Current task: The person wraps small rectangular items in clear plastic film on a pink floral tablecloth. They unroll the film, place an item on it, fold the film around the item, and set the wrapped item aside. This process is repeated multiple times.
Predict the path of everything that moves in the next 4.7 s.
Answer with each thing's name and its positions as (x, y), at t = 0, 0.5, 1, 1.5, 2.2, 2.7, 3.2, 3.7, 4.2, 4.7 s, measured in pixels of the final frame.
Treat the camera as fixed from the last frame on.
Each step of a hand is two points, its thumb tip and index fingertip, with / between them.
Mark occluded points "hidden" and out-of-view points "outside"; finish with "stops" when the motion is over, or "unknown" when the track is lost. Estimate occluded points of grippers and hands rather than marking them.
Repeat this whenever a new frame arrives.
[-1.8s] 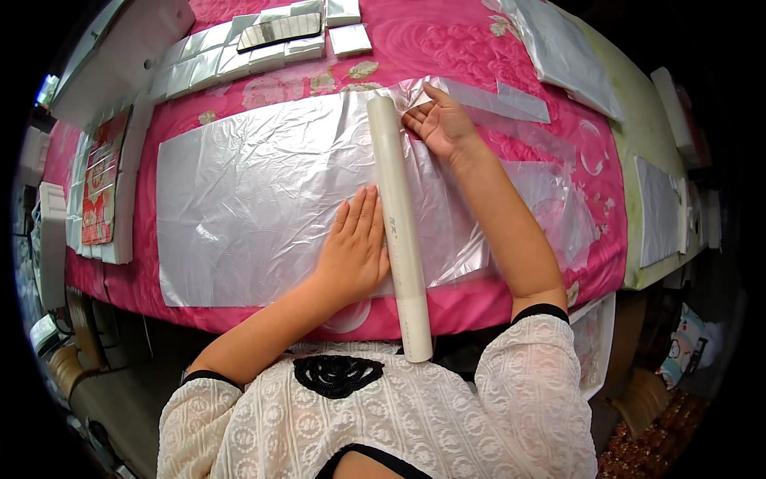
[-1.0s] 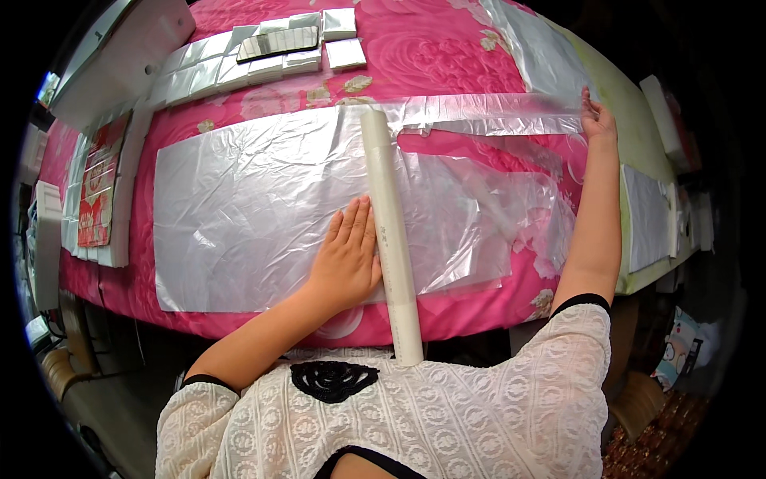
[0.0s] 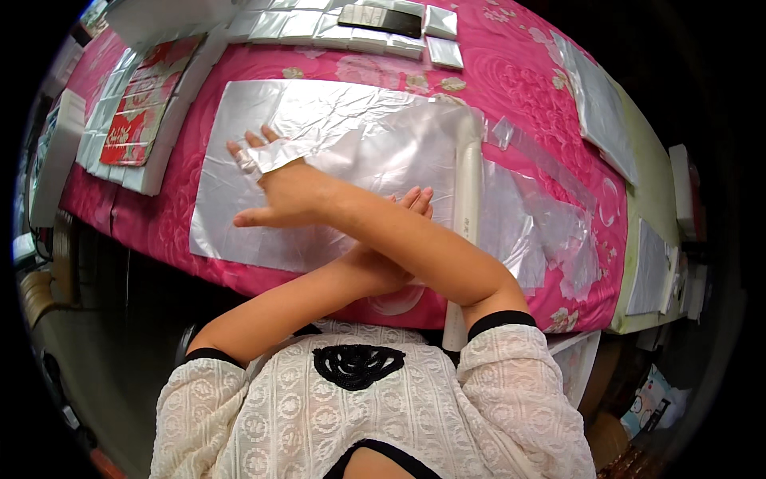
white plastic tube: (467, 222) (467, 222) (467, 222) (467, 222) (298, 224) (227, 196) (234, 212) (295, 211) (322, 205) (336, 194)
clear plastic bag: (341, 170) (318, 181) (331, 180) (343, 182) (259, 194) (239, 163) (250, 169) (315, 164) (339, 161) (350, 162)
left hand: (419, 259)/(427, 207) (285, 195)/(265, 170) (253, 192)/(240, 165) (241, 203)/(238, 177) (190, 263)/(181, 241) (242, 298)/(208, 266) (229, 320)/(266, 282) (299, 322)/(316, 297) (314, 290)/(331, 255) (291, 252)/(317, 256)
right hand: (238, 228)/(230, 147) (290, 225)/(258, 144) (611, 112)/(604, 116) (506, 239)/(510, 203) (313, 250)/(291, 218) (197, 199)/(191, 165) (210, 149)/(229, 126) (288, 168)/(292, 140) (307, 161)/(320, 150) (307, 191)/(324, 175)

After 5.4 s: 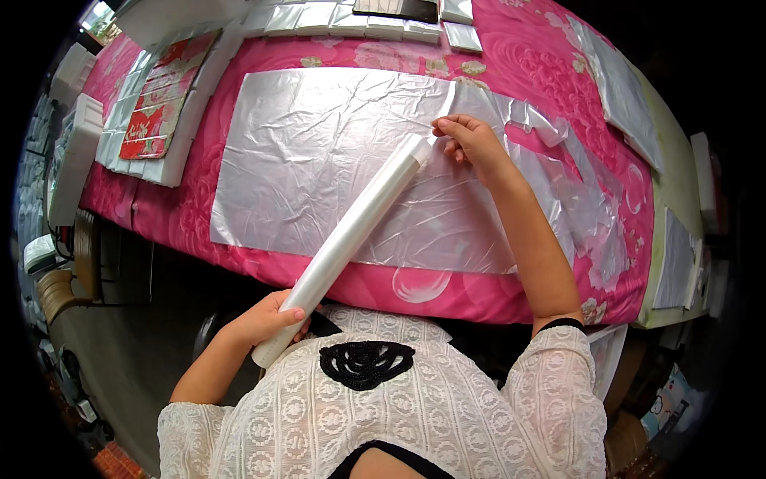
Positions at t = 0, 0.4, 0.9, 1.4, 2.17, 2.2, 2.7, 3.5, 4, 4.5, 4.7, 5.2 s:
white plastic tube: (343, 245) (345, 243) (341, 264) (376, 230) (395, 212) (396, 213) (516, 139) (416, 99) stops
clear plastic bag: (361, 220) (362, 220) (464, 159) (407, 187) (403, 175) (406, 177) (411, 184) (402, 202) (400, 207) (403, 176) (406, 169) (404, 167)
left hand: (306, 313)/(319, 308) (308, 317)/(316, 306) (279, 333)/(294, 319) (330, 256)/(334, 217) (399, 322)/(402, 257) (401, 322)/(404, 257) (381, 313)/(411, 255) (378, 303)/(407, 281) (369, 291)/(396, 260) (379, 216)/(383, 183) (392, 231)/(391, 180) (408, 257)/(399, 198)
right hand: (439, 119)/(433, 123) (416, 146)/(418, 154) (529, 107)/(528, 113) (459, 105)/(459, 110) (420, 189)/(412, 160) (417, 209)/(405, 180) (521, 164)/(524, 137) (430, 110)/(415, 84) (416, 253)/(399, 231) (417, 213)/(418, 213) (418, 197)/(420, 209) (418, 209)/(421, 169)

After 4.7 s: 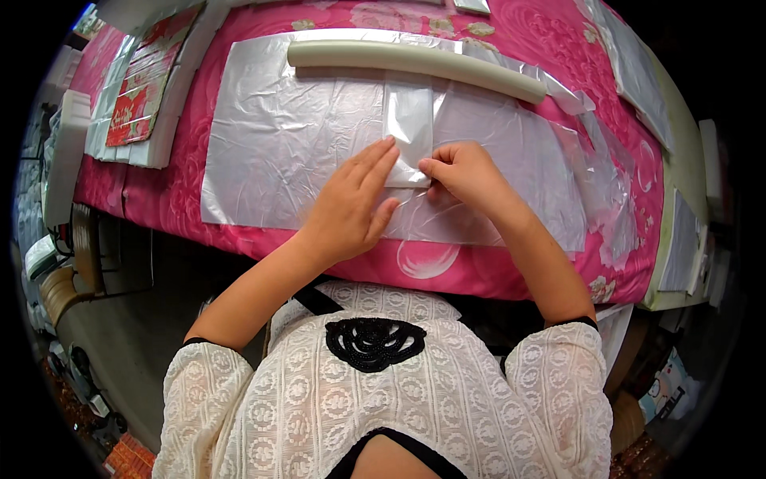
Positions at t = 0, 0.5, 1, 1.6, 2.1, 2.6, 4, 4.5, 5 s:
white plastic tube: (421, 60) (421, 60) (421, 60) (421, 60) (421, 60) (421, 60) (421, 60) (417, 62) (435, 147)
clear plastic bag: (409, 134) (406, 132) (409, 133) (405, 173) (403, 162) (398, 164) outside stops
left hand: (395, 201)/(394, 147) (413, 229)/(403, 166) (385, 184)/(385, 185) (387, 219)/(391, 185) (394, 185)/(376, 123) (429, 221)/(405, 142) (318, 241)/(320, 209) (321, 217)/(325, 184) (408, 185)/(410, 124)
right hand: (423, 164)/(425, 177) (423, 177)/(426, 134) (434, 160)/(415, 134) (425, 192)/(425, 190) (421, 169)/(432, 189) (426, 187)/(442, 167) (486, 2)/(487, 5) (476, 52)/(480, 38) (514, 148)/(527, 113)

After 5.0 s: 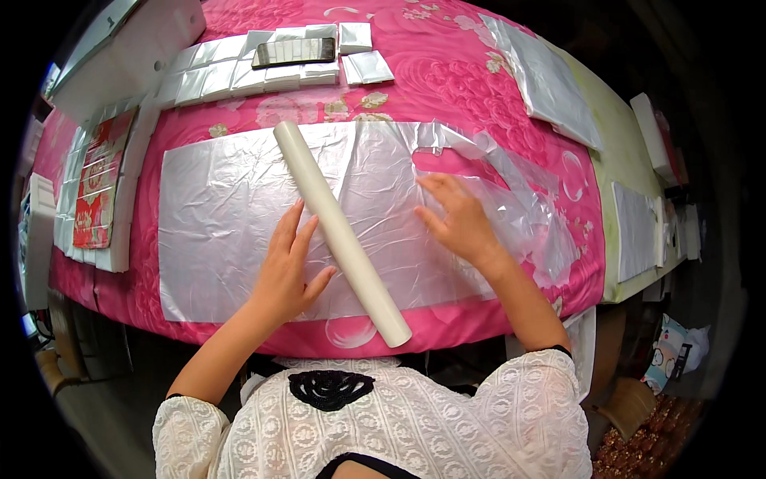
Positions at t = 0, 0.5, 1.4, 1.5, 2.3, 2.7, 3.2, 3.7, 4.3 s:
white plastic tube: (339, 234) (344, 232) (346, 229) (347, 230) (371, 242) (383, 248) (387, 247) (392, 249) (401, 251)
clear plastic bag: (317, 216) (346, 215) (342, 220) (340, 222) (358, 217) (375, 221) (365, 222) (352, 220) (372, 229)
left hand: (325, 270)/(314, 217) (352, 264)/(342, 210) (359, 263)/(348, 207) (358, 262)/(347, 207) unknown
right hand: (417, 212)/(424, 175) (474, 154)/(468, 122) (576, 159)/(571, 154) (580, 166)/(577, 163) (562, 211)/(564, 202) (493, 227)/(493, 204) (542, 222)/(554, 197) (564, 224)/(583, 221) (549, 231)/(549, 225)

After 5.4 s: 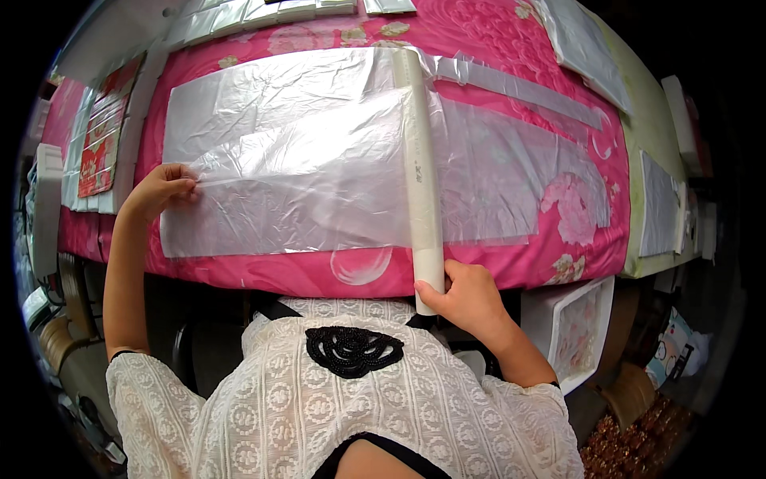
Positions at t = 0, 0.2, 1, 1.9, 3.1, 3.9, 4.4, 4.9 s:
clear plastic bag: (305, 156) (299, 155) (311, 150) (318, 147) (310, 149) (313, 140) (304, 147) (297, 154)
left hand: (191, 185)/(194, 184) (171, 180)/(173, 168) (405, 198)/(404, 146) (400, 202)/(398, 153) unknown
right hand: (418, 286)/(438, 282) (418, 286)/(439, 282) (424, 242)/(447, 242) (584, 73)/(573, 65) (436, 70)/(422, 80) (629, 7)/outside (171, 174)/(169, 155) (368, 186)/(353, 146)

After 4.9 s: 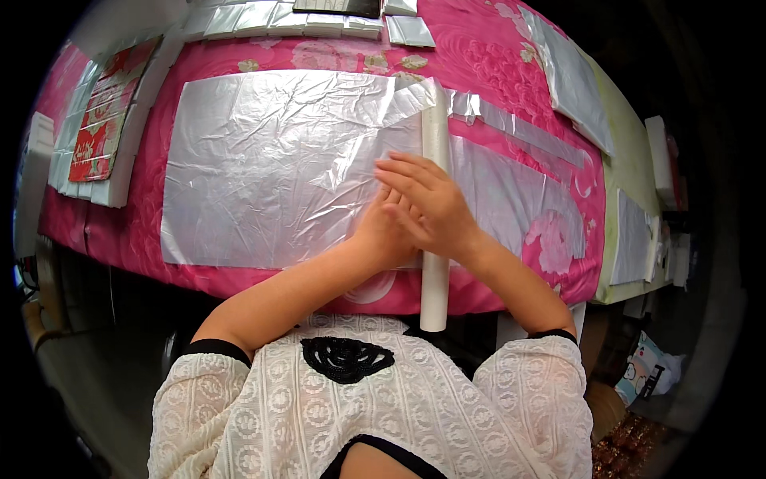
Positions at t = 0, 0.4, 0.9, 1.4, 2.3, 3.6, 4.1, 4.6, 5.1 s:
white plastic tube: (436, 198) (428, 205) (440, 206) (418, 208) (192, 209) (261, 213) (280, 260) (281, 260) (272, 311)
clear plastic bag: (305, 170) (308, 170) (310, 171) (284, 177) (193, 177) (268, 179) (292, 237) (291, 238) (412, 155)
left hand: (419, 224)/(417, 179) (392, 217)/(400, 152) (422, 235)/(423, 191) (337, 244)/(344, 188) (217, 296)/(182, 264) (236, 285)/(264, 282) (254, 342)/(273, 320) (258, 345)/(272, 320) (231, 373)/(244, 352)
right hand: (383, 212)/(374, 174) (438, 239)/(431, 200) (455, 245)/(451, 200) (423, 252)/(413, 198) (175, 227)/(161, 196) (243, 176)/(258, 159) (349, 120)/(347, 123) (341, 147)/(346, 154) (469, 95)/(468, 100)

